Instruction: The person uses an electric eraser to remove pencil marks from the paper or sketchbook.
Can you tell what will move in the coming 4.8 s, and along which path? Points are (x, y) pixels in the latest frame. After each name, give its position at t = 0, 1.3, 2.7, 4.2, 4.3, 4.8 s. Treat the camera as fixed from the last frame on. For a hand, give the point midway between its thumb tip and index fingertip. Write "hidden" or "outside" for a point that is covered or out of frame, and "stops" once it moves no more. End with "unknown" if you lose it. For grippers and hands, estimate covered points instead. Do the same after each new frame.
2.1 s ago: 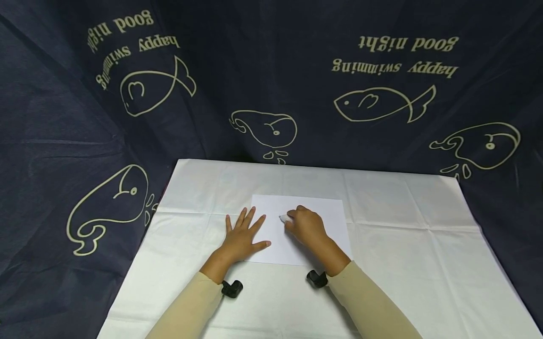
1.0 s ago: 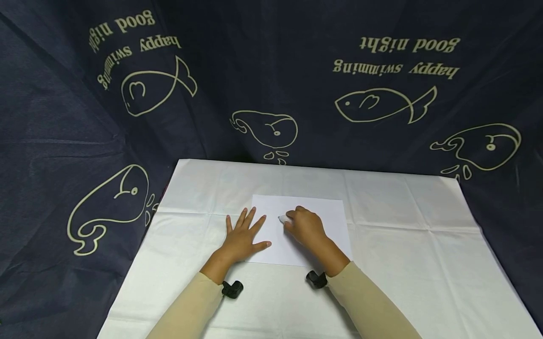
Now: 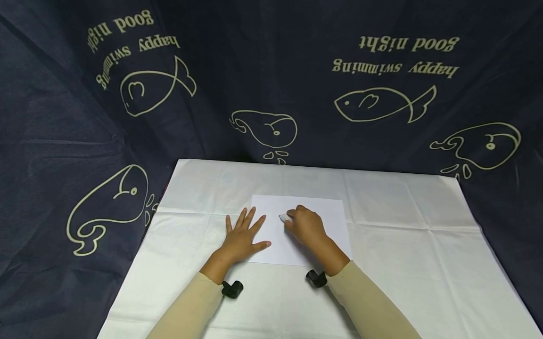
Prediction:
white electric eraser: (288, 219) (290, 217) (285, 222) (308, 221) (310, 221) (323, 219)
white sheet of paper: (299, 230) (299, 230) (299, 230) (290, 230) (288, 230) (281, 230)
left hand: (272, 230) (272, 230) (272, 230) (266, 230) (264, 230) (256, 229)
right hand: (290, 220) (294, 216) (290, 220) (309, 220) (311, 220) (322, 218)

